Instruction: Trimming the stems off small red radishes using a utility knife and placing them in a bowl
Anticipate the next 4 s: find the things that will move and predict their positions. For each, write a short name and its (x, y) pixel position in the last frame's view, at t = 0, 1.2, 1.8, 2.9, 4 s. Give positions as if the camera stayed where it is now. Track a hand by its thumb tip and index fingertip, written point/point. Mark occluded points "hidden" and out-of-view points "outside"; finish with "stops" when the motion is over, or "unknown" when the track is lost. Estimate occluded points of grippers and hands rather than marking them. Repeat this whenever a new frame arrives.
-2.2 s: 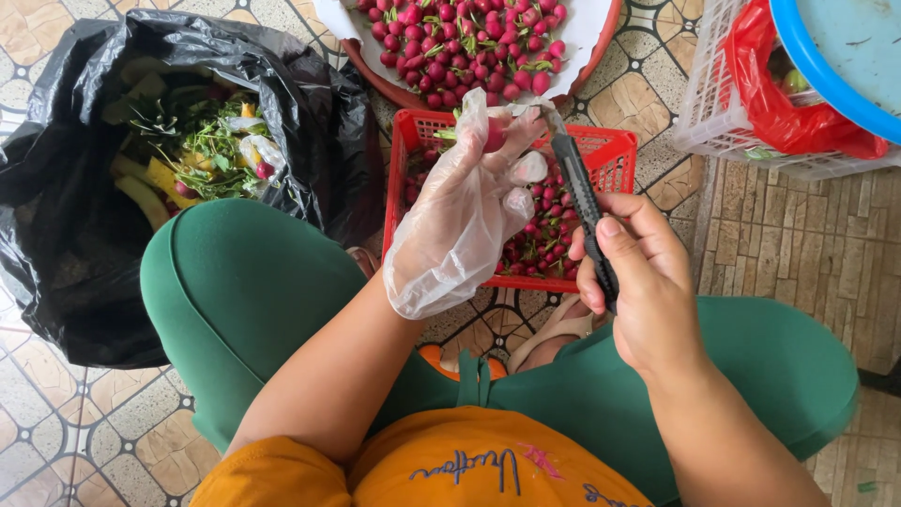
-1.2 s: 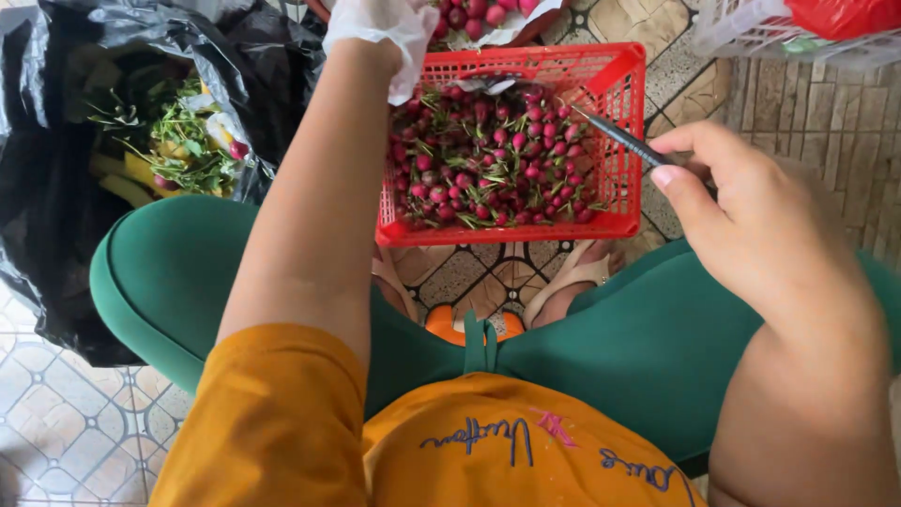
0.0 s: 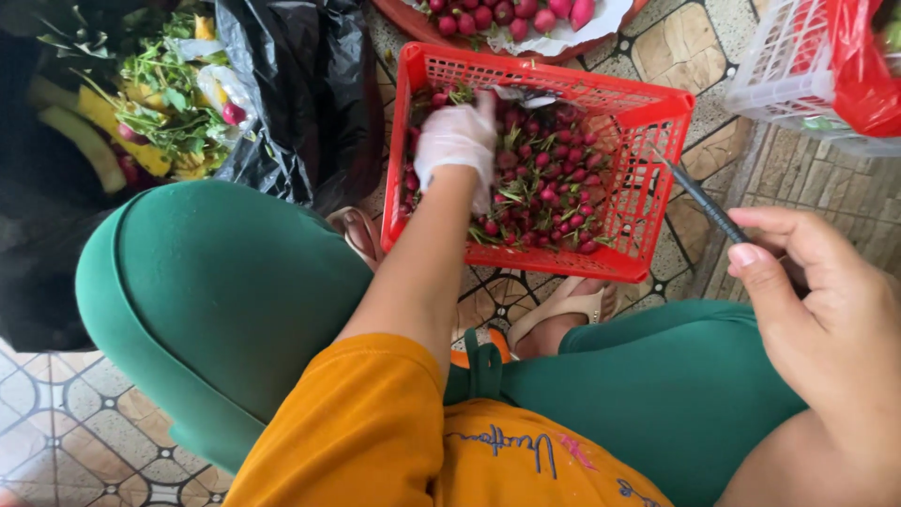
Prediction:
black utility knife: (718, 215) (784, 211) (851, 187) outside outside
small red radish with stem: hidden (594, 116) (653, 128) (768, 163) (573, 64)
left hand: (485, 96)/(470, 143) (579, 103)/(602, 104) (657, 155)/(665, 99) (770, 196)/(780, 141) (573, 61)/(578, 58)
right hand: (744, 250)/(737, 215) (808, 256)/(798, 211) (862, 236)/(866, 195) outside outside

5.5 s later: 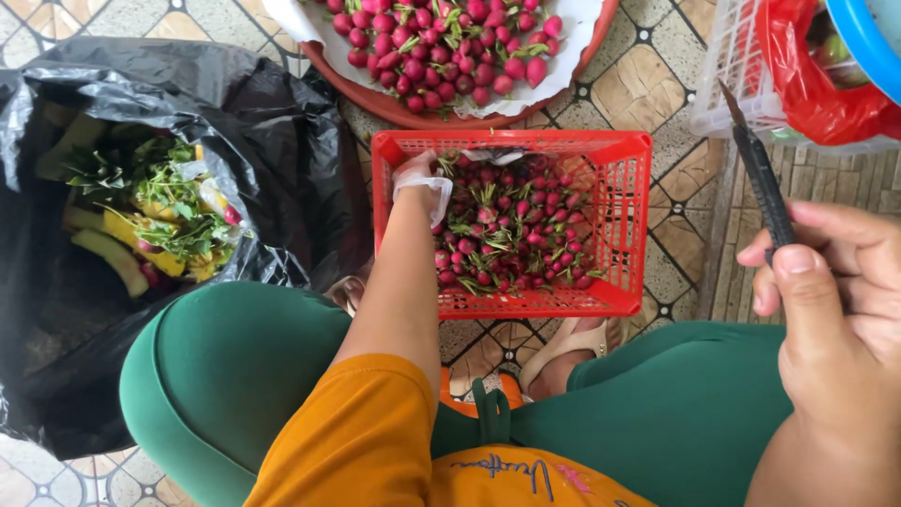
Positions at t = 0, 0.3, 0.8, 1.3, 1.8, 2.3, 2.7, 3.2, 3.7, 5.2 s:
black utility knife: (763, 183) (773, 191) (825, 227) (795, 270) (778, 261) (791, 262) (786, 261) (787, 258) (777, 272) (679, 294)
small red radish with stem: hidden hidden (549, 208) (566, 294) (562, 275) (570, 282) (576, 284) (562, 273) (526, 254) (549, 282)
left hand: (436, 155)/(434, 167) (444, 157)/(438, 167) (516, 184)/(542, 216) (548, 307)/(558, 282) (557, 266)/(570, 271) (589, 315)/(566, 262) (608, 313)/(580, 268) (568, 279)/(549, 265) (513, 259)/(541, 238) (521, 264)/(566, 250)
right hand: (796, 247)/(801, 216) (804, 258)/(811, 223) (863, 310)/(852, 256) (830, 349)/(825, 288) (807, 330)/(810, 277) (817, 333)/(824, 281) (816, 334)/(822, 283) (817, 334)/(824, 285) (802, 338)/(810, 288) (737, 332)/(712, 296)

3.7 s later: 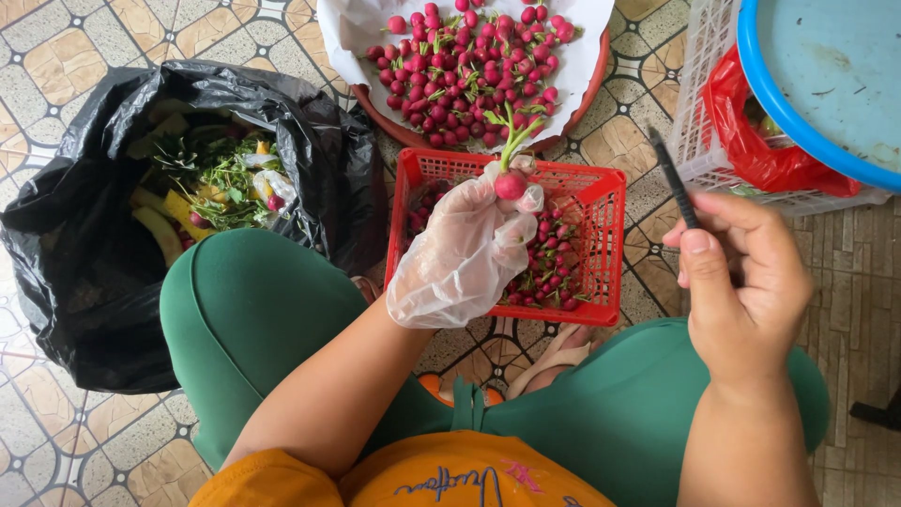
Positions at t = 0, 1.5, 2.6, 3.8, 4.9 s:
black utility knife: (676, 189) (618, 221) (620, 237) (607, 232) (691, 190)
small red radish with stem: (510, 183) (523, 190) (522, 194) (513, 166) (503, 143)
left hand: (500, 184)/(520, 174) (503, 169)/(536, 172) (506, 171)/(529, 187) (509, 173)/(525, 161) (470, 129)/(502, 163)
right hand: (694, 231)/(699, 202) (657, 242)/(641, 222) (654, 242)/(631, 228) (623, 253)/(624, 231) (703, 219)/(715, 196)

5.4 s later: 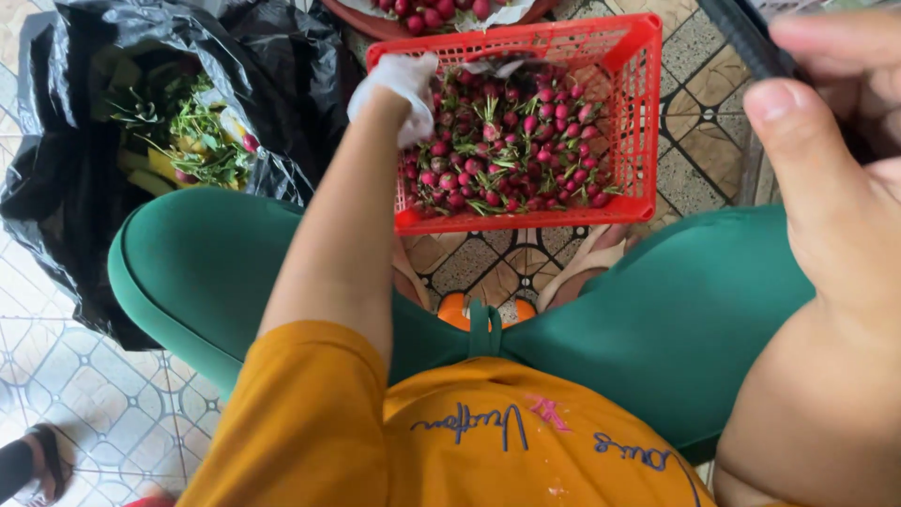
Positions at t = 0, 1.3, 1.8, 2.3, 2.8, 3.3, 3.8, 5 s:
black utility knife: (760, 54) (717, 46) (680, 48) (626, 54) (571, 142) (576, 112) (577, 120) (578, 123)
small red radish with stem: hidden hidden hidden (478, 60) (440, 94) (465, 97) (457, 89) (455, 77)
left hand: (435, 80)/(431, 83) (449, 109)/(468, 96) (471, 116)/(470, 104) (459, 53)/(486, 57) (471, 120)/(456, 63) (488, 126)/(471, 65) (477, 118)/(467, 56) (453, 107)/(441, 69)
right hand: (774, 82)/(794, 33) (737, 88)/(757, 51) (695, 81)/(712, 43) (647, 100)/(653, 54) (599, 171)/(597, 130) (600, 142)/(600, 103) (603, 150)/(602, 115) (599, 157)/(602, 120)

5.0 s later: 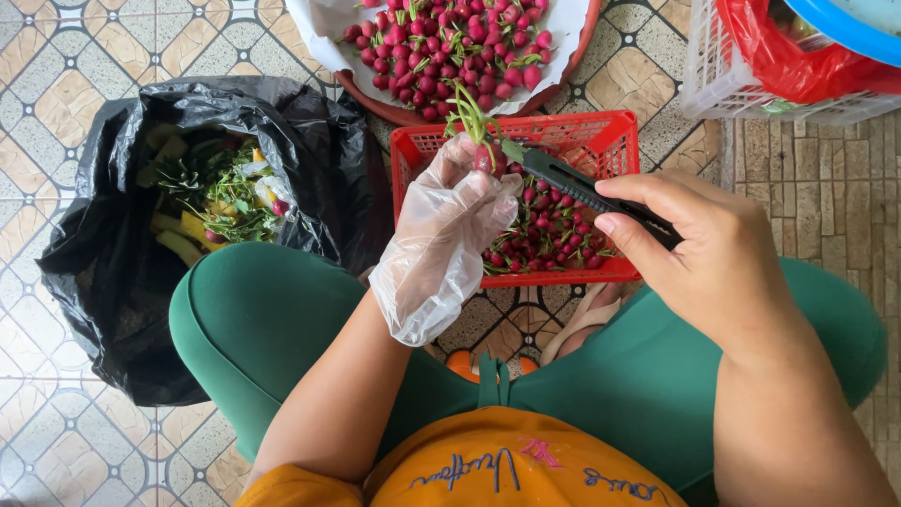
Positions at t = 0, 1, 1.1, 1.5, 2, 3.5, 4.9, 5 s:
small red radish with stem: (489, 158) (482, 158) (481, 159) (484, 160) (487, 165) (495, 173) (483, 178) (480, 181)
left hand: (488, 179)/(476, 151) (490, 178)/(481, 148) (490, 177)/(481, 146) (478, 174)/(480, 149) (478, 172)/(479, 152) (486, 165)/(483, 184) (476, 187)/(490, 190) (480, 189)/(500, 183)
right hand: (605, 218)/(605, 191) (602, 216)/(603, 195) (598, 219)/(600, 196) (601, 213)/(604, 196) (619, 204)/(619, 193) (636, 202)/(624, 184) (611, 218)/(611, 206) (612, 219)/(608, 207)

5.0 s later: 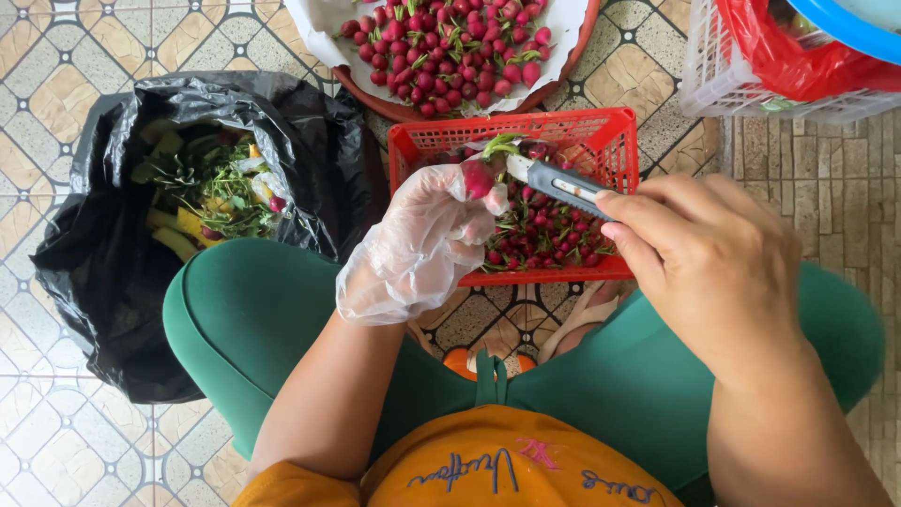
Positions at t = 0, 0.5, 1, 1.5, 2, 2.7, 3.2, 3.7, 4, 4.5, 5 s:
black utility knife: (577, 192) (582, 204) (593, 200) (584, 203) (579, 192) (597, 169) (580, 190) (600, 183) (582, 193) (573, 191) (561, 182)
small red radish with stem: (479, 177) (478, 176) (496, 162) (488, 163) (491, 161) (497, 163) (487, 159) (475, 152) (486, 164) stops
left hand: (478, 185)/(499, 180) (471, 179)/(508, 149) (490, 164)/(514, 143) (476, 163)/(509, 139) (478, 162)/(517, 155) (488, 170)/(522, 150) (500, 175)/(496, 121) (476, 159)/(486, 130) (475, 156)/(508, 153) (482, 162)/(510, 145) (482, 163)/(509, 158)
right hand: (611, 216)/(607, 204) (617, 231)/(612, 209) (626, 222)/(615, 197) (616, 224)/(604, 200) (606, 218)/(600, 192) (623, 202)/(621, 177) (607, 217)/(601, 193) (625, 209)/(621, 185) (606, 219)/(601, 193) (599, 218)/(591, 191) (597, 208)/(589, 189)

